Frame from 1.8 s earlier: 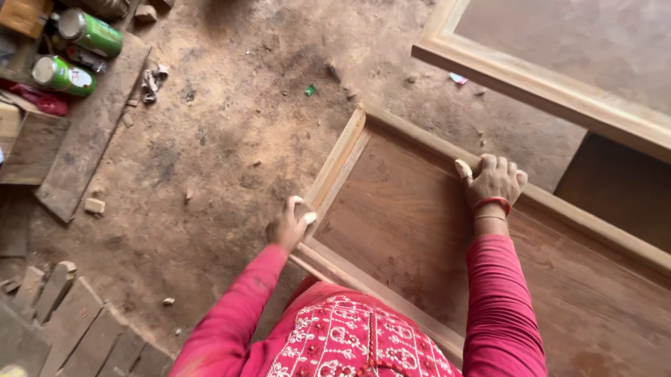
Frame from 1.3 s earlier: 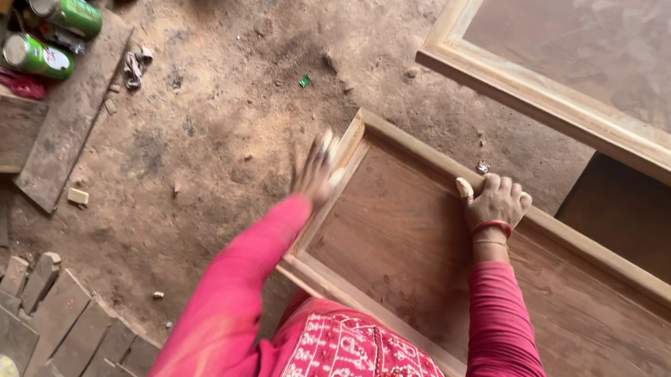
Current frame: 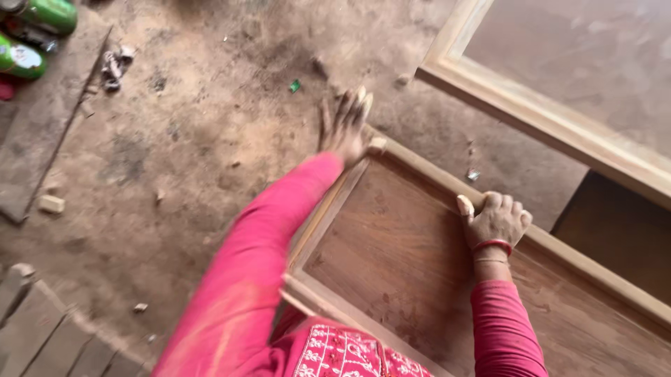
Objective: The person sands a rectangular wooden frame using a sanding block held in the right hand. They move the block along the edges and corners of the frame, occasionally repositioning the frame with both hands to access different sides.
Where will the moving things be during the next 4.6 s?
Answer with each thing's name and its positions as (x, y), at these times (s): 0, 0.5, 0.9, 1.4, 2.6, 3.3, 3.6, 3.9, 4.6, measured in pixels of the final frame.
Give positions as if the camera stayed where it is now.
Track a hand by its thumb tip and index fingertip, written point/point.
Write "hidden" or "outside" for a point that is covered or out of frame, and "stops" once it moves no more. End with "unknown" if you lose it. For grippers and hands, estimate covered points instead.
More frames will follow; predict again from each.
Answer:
small brown sanding block: hidden hidden (303, 214) hidden hidden (318, 197) (280, 242) (264, 266) (304, 223)
left hand: (373, 138)/(362, 99) (329, 195)/(328, 154) (318, 218)/(310, 169) (360, 150)/(349, 111) (372, 143)/(360, 105) (335, 208)/(312, 166) (289, 249)/(268, 226) (268, 260)/(264, 255) (311, 229)/(304, 224)

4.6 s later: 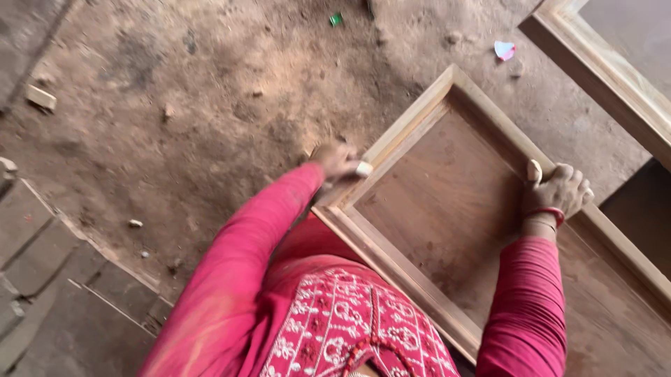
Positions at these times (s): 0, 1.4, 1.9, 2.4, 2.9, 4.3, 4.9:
small brown sanding block: (349, 168) (321, 201) (319, 202) (325, 202) (395, 122) (377, 227) (371, 174)
left hand: (357, 174)/(347, 169) (336, 193)/(329, 191) (334, 197)/(322, 194) (338, 202)/(324, 196) (407, 119)/(403, 114) (371, 219)/(374, 229) (360, 188)/(355, 171)
right hand: (531, 167)/(550, 177) (525, 168)/(546, 180) (524, 167)/(546, 176) (523, 170)/(544, 180) (526, 167)/(547, 176) (369, 251)/(381, 218) (370, 171)/(383, 156)

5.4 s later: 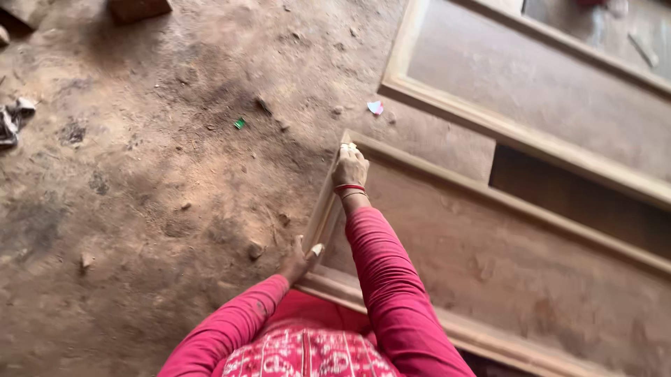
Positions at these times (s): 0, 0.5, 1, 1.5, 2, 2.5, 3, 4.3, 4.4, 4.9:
small brown sanding block: (347, 151) (346, 150) (338, 180) (342, 168) (343, 146) (337, 178) (349, 149) (349, 147) (342, 174) (344, 165)

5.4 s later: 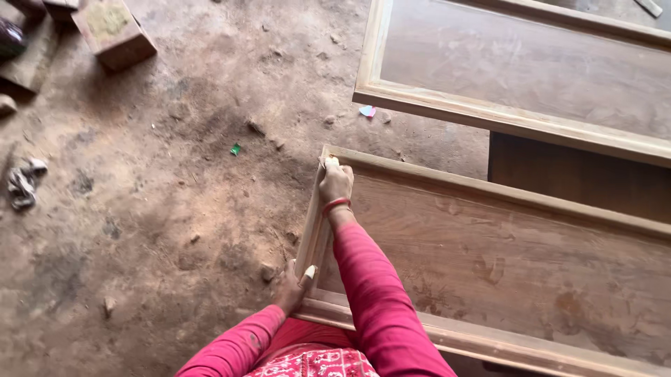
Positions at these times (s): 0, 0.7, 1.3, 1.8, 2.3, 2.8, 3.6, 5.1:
small brown sanding block: (328, 164) (320, 224) (325, 190) (324, 201) (319, 236) (306, 274) (310, 271) (286, 292)
left hand: (311, 270)/(294, 260) (311, 270)/(298, 260) (313, 269)/(297, 262) (314, 268)/(298, 259) (294, 260)/(301, 256) (294, 260)/(302, 258) (289, 256)/(300, 259) (298, 292)/(286, 289)
right hand: (325, 181)/(322, 171) (322, 220)/(317, 211) (319, 200)/(319, 192) (322, 211)/(318, 208) (316, 246)/(314, 237) (307, 279)/(303, 263) (308, 269)/(307, 269) (413, 182)/(435, 159)

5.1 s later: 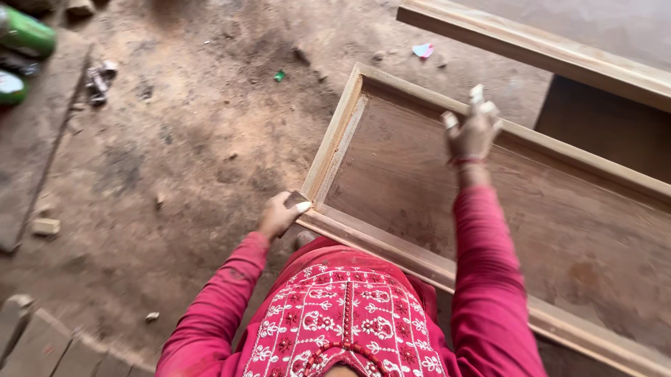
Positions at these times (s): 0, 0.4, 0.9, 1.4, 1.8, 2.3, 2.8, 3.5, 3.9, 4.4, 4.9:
small brown sanding block: (296, 201) (303, 204) (311, 183) (316, 182) (320, 170) (314, 175) (320, 158) (302, 200) (299, 202) (280, 206) (210, 216)
left hand: (306, 203)/(297, 200) (306, 202)/(302, 196) (312, 182)/(307, 185) (318, 183)/(313, 187) (319, 170)/(316, 172) (321, 175)/(314, 174) (324, 165)/(320, 162) (313, 196)/(306, 190) (305, 198)/(300, 195) (285, 208)/(273, 210) (208, 203)/(212, 201)
right hand: (445, 118)/(475, 95) (450, 100)/(462, 115) (452, 99)/(464, 114) (451, 103)/(464, 119) (449, 102)/(461, 118) (451, 98)/(463, 114) (452, 98)/(464, 115) (451, 101)/(462, 117) (451, 100)/(463, 117) (451, 103)/(463, 104) (371, 192)/(390, 171)

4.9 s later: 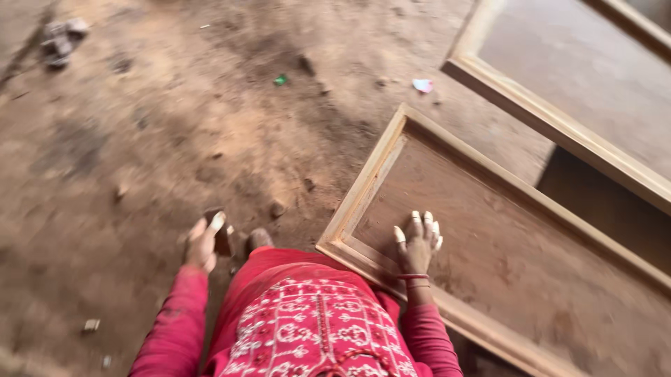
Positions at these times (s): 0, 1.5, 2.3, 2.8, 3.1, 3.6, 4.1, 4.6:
small brown sanding block: (219, 232) (365, 164) (336, 228) (333, 235) (335, 237) (411, 127) (400, 128) (404, 132)
left hand: (219, 218)/(222, 216) (357, 161)/(368, 169) (334, 217)/(332, 224) (331, 228)/(327, 243) (333, 228)/(332, 229) (409, 130)/(409, 120) (407, 133)/(408, 128) (399, 132)/(404, 131)
right hand: (395, 228)/(416, 210) (392, 233)/(427, 241) (364, 270)/(362, 299) (371, 265)/(370, 292) (371, 264)/(371, 285) (376, 252)/(395, 280) stops

